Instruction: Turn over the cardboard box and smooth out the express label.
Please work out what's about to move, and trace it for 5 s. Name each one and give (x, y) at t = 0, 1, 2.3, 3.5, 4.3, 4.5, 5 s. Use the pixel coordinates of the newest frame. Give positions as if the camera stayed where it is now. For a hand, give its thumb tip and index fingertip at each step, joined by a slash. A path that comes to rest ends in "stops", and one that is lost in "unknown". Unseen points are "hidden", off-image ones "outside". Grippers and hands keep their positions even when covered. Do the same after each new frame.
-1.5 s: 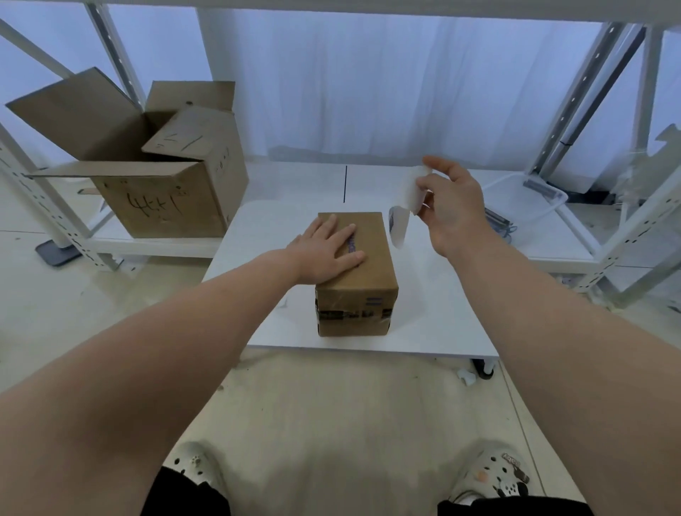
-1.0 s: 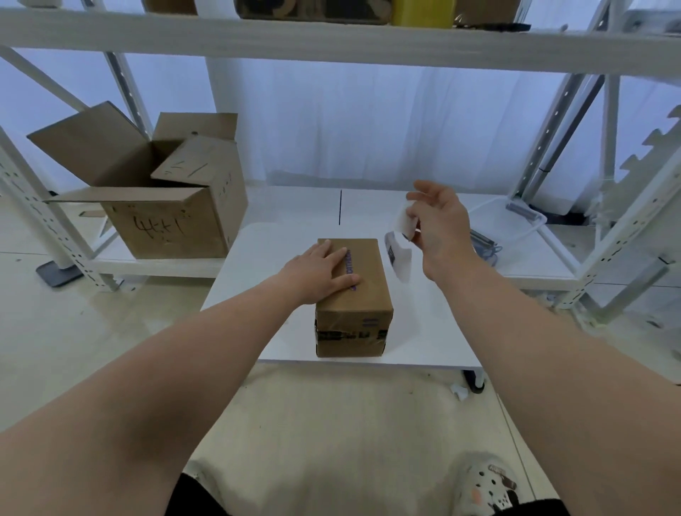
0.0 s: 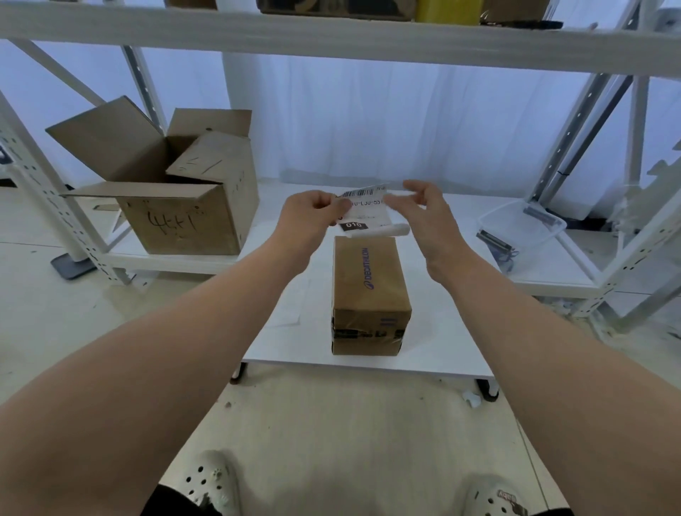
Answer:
white express shipping label: (369, 212) (369, 260) (366, 264) stops
left hand: (347, 200)/(340, 212) (348, 248)/(342, 245) (353, 261)/(351, 253) (350, 261)/(351, 256) (349, 264)/(369, 265) (343, 262)/(367, 264) (338, 259)/(363, 260)
right hand: (386, 192)/(397, 185) (382, 255)/(383, 249) (380, 259)/(381, 248) (382, 261)/(382, 252) (383, 262)/(381, 256) (386, 259)/(382, 251) (383, 258)/(380, 250)

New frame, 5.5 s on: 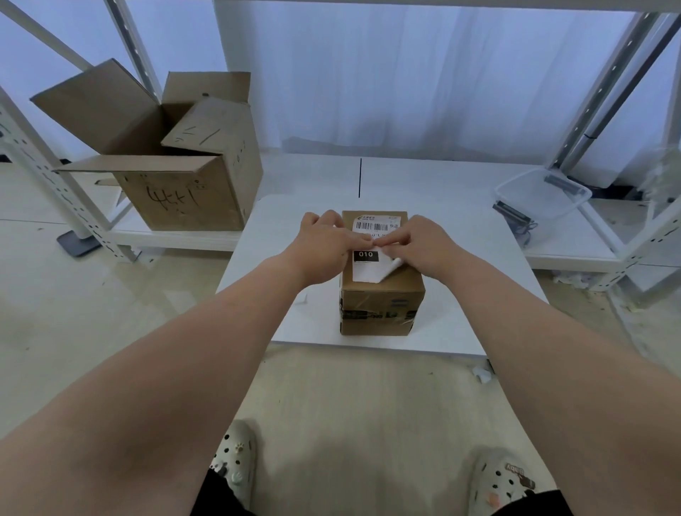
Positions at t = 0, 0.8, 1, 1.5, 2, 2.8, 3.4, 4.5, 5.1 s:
left hand: (346, 235)/(376, 235) (332, 231)/(366, 227) (353, 236)/(382, 232) (358, 239)/(382, 230) (371, 239)/(335, 207) (361, 225)/(343, 209) (373, 226)/(346, 209) (363, 212)/(346, 211) (357, 210)/(347, 211)
right hand: (383, 245)/(372, 241) (397, 245)/(388, 239) (397, 243)/(386, 239) (405, 238)/(387, 239) (374, 243)/(391, 235) (386, 228)/(403, 229) (381, 232)/(406, 207) (380, 231)/(403, 209) (395, 210)/(404, 209)

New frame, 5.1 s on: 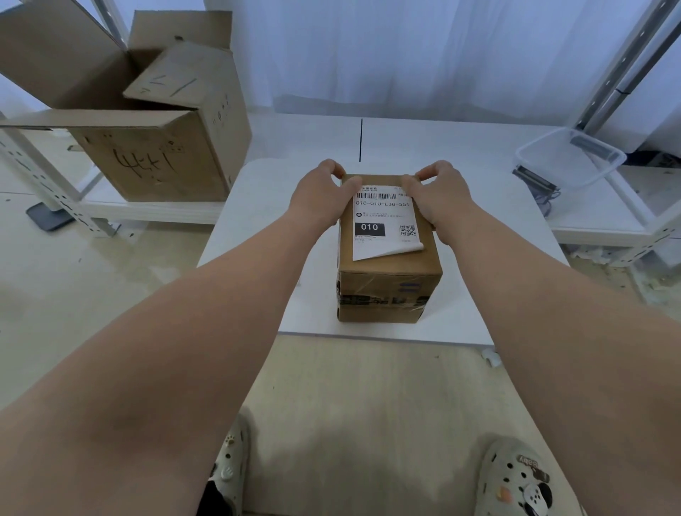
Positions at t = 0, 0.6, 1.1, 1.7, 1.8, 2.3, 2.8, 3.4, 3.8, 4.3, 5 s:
left hand: (358, 174)/(346, 176) (376, 182)/(345, 178) (379, 199)/(398, 188) (374, 207)/(377, 186) (381, 207)/(381, 185) (383, 204)/(395, 206) (367, 197)/(373, 182) (380, 186)/(349, 167) (373, 174)/(347, 171) (366, 171)/(345, 171) (363, 165)/(339, 168)
right hand: (405, 173)/(416, 173) (384, 182)/(411, 176) (410, 189)/(382, 184) (401, 197)/(393, 211) (398, 198)/(401, 213) (401, 197)/(403, 214) (402, 196)/(399, 219) (377, 195)/(404, 165) (388, 178)/(404, 171) (394, 173)/(412, 167) (397, 178)/(406, 190)

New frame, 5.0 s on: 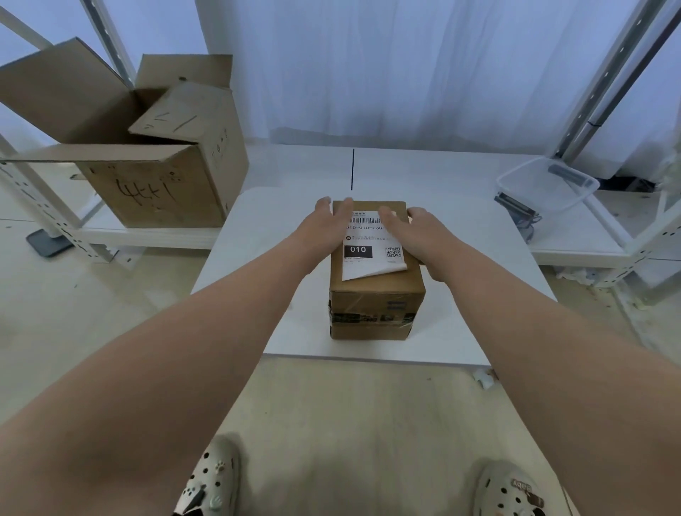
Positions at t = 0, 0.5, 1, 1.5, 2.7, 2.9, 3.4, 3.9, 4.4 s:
small sealed cardboard box: (373, 271) (378, 267) (378, 260) (379, 259) (375, 254) stops
white express shipping label: (372, 244) (375, 237) (376, 231) (378, 230) (373, 225) (370, 225) (376, 225) stops
left hand: (350, 196)/(328, 198) (361, 221)/(350, 219) (372, 229)/(359, 216) (380, 236)/(374, 220) (346, 225)/(347, 212) (343, 226)/(347, 213) (368, 220)/(353, 208) (382, 241)/(355, 211) (380, 253)/(351, 214)
right hand: (381, 208)/(391, 217) (377, 225)/(387, 225) (380, 229)/(385, 217) (374, 226)/(383, 216) (364, 238)/(349, 245) (352, 237)/(338, 241) (392, 216)/(386, 222) (382, 237)/(386, 218) (381, 251)/(386, 219)

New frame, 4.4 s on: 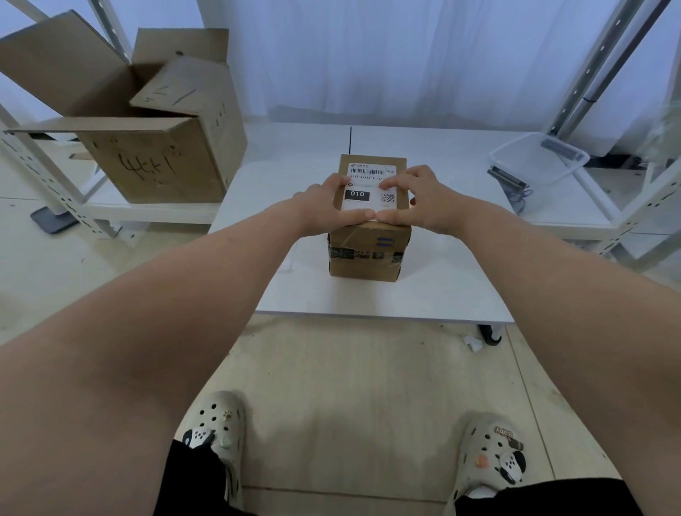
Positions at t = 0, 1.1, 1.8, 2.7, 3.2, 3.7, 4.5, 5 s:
small sealed cardboard box: (369, 218) (369, 218) (369, 218) (370, 216) (369, 216) (381, 222) (384, 221) (371, 228)
white express shipping label: (370, 190) (371, 191) (369, 192) (370, 190) (369, 192) (382, 196) (382, 197) (372, 204)
left hand: (373, 214)/(347, 180) (378, 197)/(343, 184) (370, 186)/(348, 196) (364, 201)/(363, 200) (353, 220)/(362, 203) (386, 199)/(356, 193) (365, 183)/(359, 167) (373, 172)/(342, 164)
right hand: (374, 212)/(380, 184) (381, 190)/(410, 173) (385, 182)/(384, 202) (374, 188)/(373, 201) (384, 222)/(380, 196) (373, 183)/(398, 178) (393, 176)/(399, 167) (376, 169)/(399, 171)

